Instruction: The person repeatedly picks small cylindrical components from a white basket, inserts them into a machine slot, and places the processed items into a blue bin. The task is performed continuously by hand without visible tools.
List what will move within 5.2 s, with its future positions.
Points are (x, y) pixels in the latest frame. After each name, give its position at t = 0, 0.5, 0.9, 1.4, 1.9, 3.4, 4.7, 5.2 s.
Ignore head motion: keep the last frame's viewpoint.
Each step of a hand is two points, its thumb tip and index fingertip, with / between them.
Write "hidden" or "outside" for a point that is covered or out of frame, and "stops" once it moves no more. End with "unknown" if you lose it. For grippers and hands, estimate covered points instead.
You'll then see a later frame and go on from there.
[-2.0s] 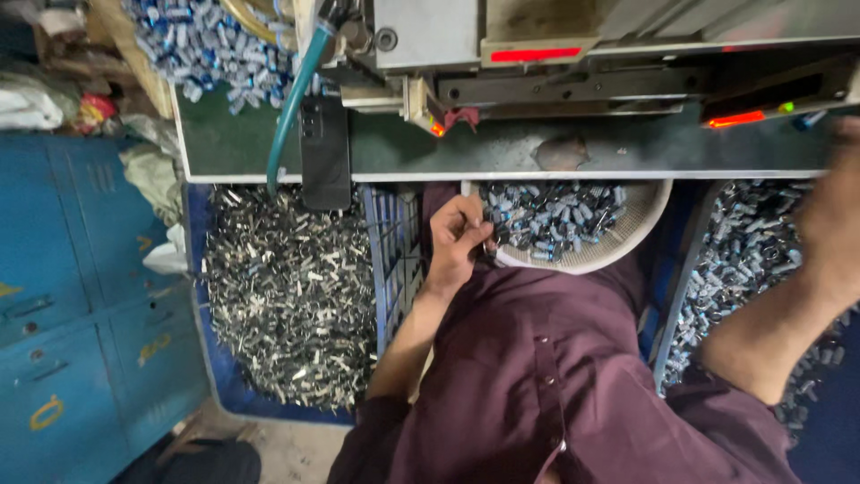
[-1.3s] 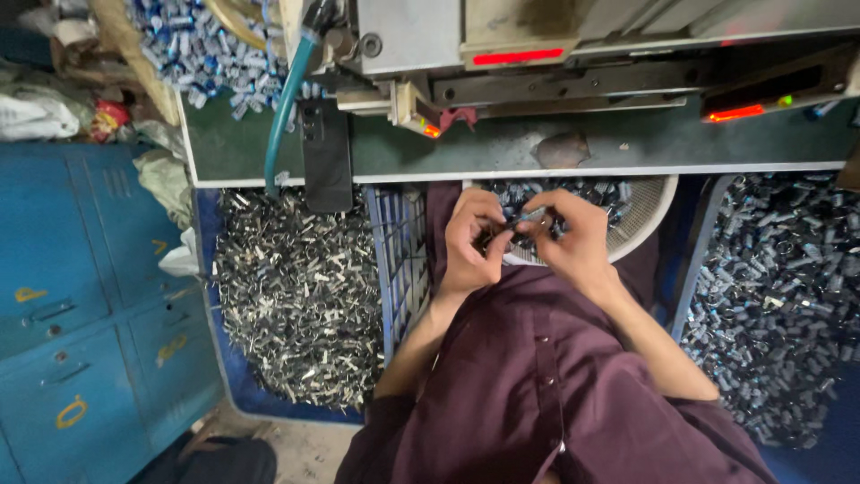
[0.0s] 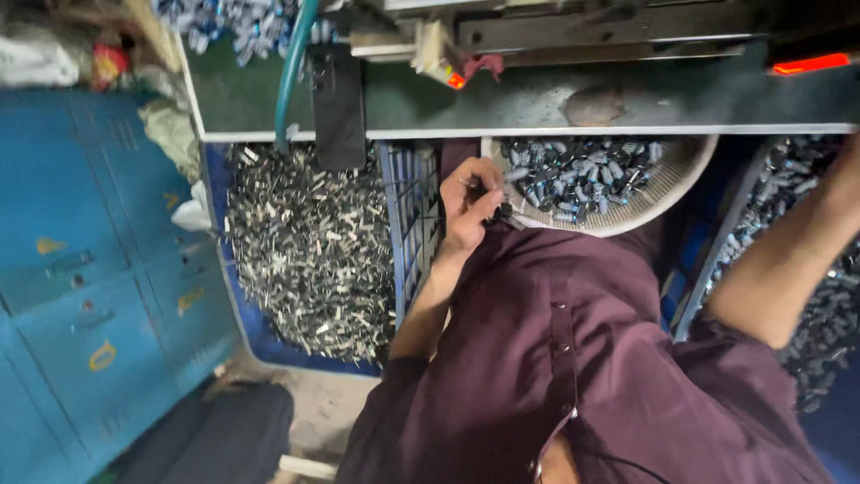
small blue-grey cylindrical component: hidden (528, 179) (536, 187) (614, 130) hidden hidden hidden hidden
bunch of black and silver strips: (499, 211) (504, 211) (510, 208) (369, 241) hidden hidden hidden hidden
left hand: (498, 196)/(489, 189) (516, 201)/(504, 194) (524, 197)/(522, 184) (379, 212)/(371, 211) (531, 177)/(521, 175) (320, 226)/(340, 205) (547, 189)/(541, 173) (558, 187)/(548, 176)

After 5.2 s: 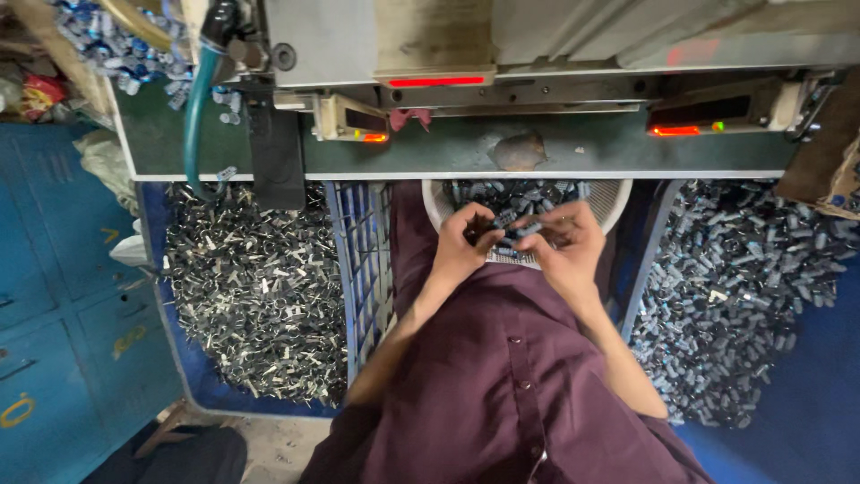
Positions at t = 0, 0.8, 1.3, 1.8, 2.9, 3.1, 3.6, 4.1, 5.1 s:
small blue-grey cylindrical component: (528, 230) (546, 111) hidden hidden hidden hidden hidden hidden hidden
small blue-grey cylindrical component: hidden hidden hidden hidden (547, 195) (553, 140) hidden hidden hidden
left hand: (504, 233)/(493, 222) (464, 221)/(458, 214) (464, 218)/(459, 213) (461, 221)/(458, 215) (469, 244)/(475, 242) (457, 229)/(460, 223) (444, 219)/(456, 229) (479, 229)/(481, 234) (462, 231)/(464, 222)
right hand: (528, 229)/(548, 211) (544, 110)/(570, 109) (519, 49)/(518, 47) (740, 141)/(747, 117) (544, 196)/(563, 184) (559, 142)/(586, 130) (570, 141)/(554, 132) (532, 225)/(539, 201) (488, 218)/(504, 210)

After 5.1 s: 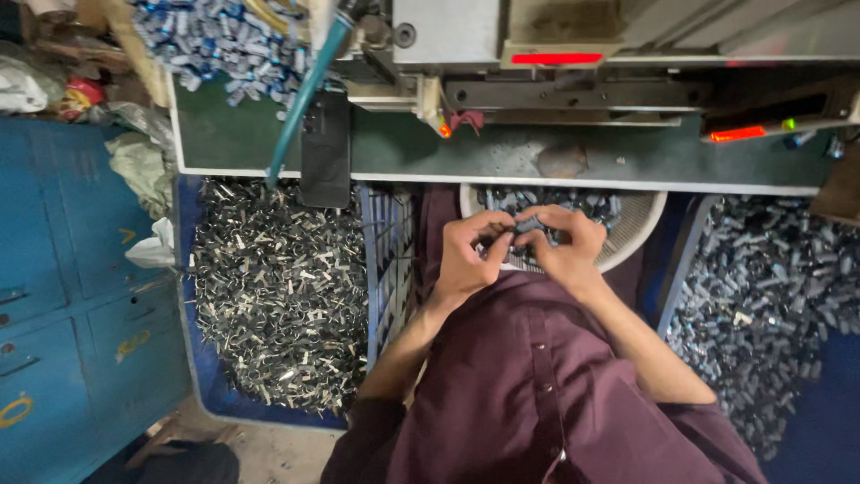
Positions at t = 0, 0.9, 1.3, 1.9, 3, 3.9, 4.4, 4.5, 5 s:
small blue-grey cylindrical component: hidden hidden hidden (526, 219) (584, 140) hidden hidden hidden hidden
left hand: (505, 233)/(508, 224) (522, 221)/(530, 205) (578, 220)/(568, 208) (525, 218)/(534, 209) (390, 274)/(432, 263) (522, 229)/(518, 218) (536, 213)/(535, 198) (530, 209)/(529, 197) (367, 232)/(415, 251)
right hand: (529, 223)/(548, 215) (618, 69)/(602, 69) (600, 66)/(607, 59) (575, 207)/(576, 195) (587, 143)/(615, 130) (545, 225)/(545, 211) (556, 203)/(560, 192) (546, 205)/(559, 199) (591, 79)/(585, 78)

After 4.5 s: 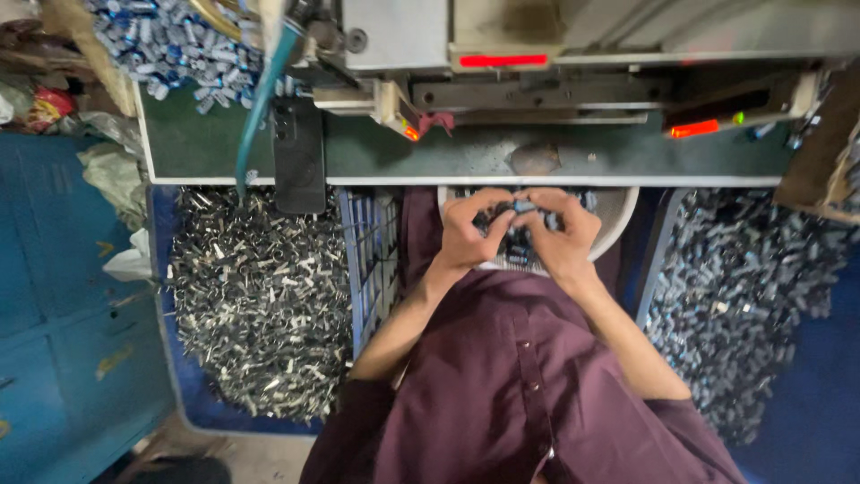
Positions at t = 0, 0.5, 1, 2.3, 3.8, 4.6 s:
small blue-grey cylindrical component: hidden hidden hidden hidden (506, 217) (543, 77)
left hand: (509, 214)/(508, 203) (343, 242)/(393, 261) (496, 225)/(494, 220) (467, 220)/(477, 209) (491, 239)/(484, 235) (405, 283)/(418, 281)
right hand: (525, 210)/(538, 204) (565, 84)/(558, 84) (528, 224)/(523, 219) (544, 160)/(567, 144) (510, 213)/(522, 196) (564, 72)/(572, 67)

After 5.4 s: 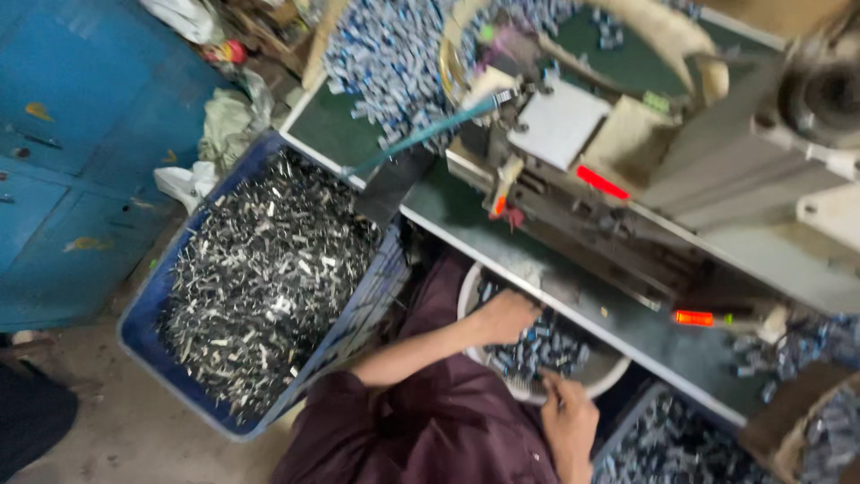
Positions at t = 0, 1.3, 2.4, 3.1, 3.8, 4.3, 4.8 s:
small blue-grey cylindrical component: hidden hidden hidden (506, 310) (596, 267) hidden hidden
left hand: (519, 327)/(538, 309) (513, 324)/(519, 320) (489, 285)/(494, 289) (499, 304)/(502, 283) (461, 309)/(472, 315) (516, 310)/(518, 295) (519, 345)/(533, 338)
right hand: (549, 384)/(547, 371) (530, 329)/(548, 322) (639, 218)/(635, 203) (510, 318)/(515, 308) (606, 269)/(619, 264) (632, 239)/(625, 227) (572, 337)/(568, 326)

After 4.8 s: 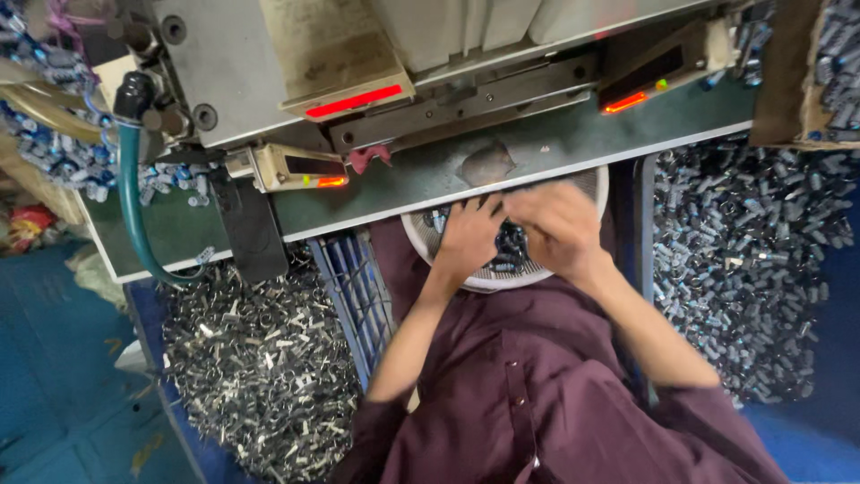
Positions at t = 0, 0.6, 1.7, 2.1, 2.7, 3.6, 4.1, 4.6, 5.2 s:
small blue-grey cylindrical component: hidden hidden hidden hidden hidden (477, 233) (456, 246) (487, 161) hidden
left hand: (499, 231)/(504, 214) (485, 220)/(491, 206) (492, 258)/(478, 246) (476, 254)/(468, 245) (431, 256)/(440, 254) (458, 246)/(457, 239) (427, 274)/(429, 262) (399, 258)/(397, 250) (482, 273)/(476, 243)
right hand: (527, 210)/(513, 207) (504, 233)/(502, 211) (514, 237)/(513, 226) (501, 231)/(514, 219) (478, 80)/(457, 60) (474, 244)/(478, 232) (464, 253)/(468, 245) (485, 168)/(494, 165) (491, 91)/(486, 48)

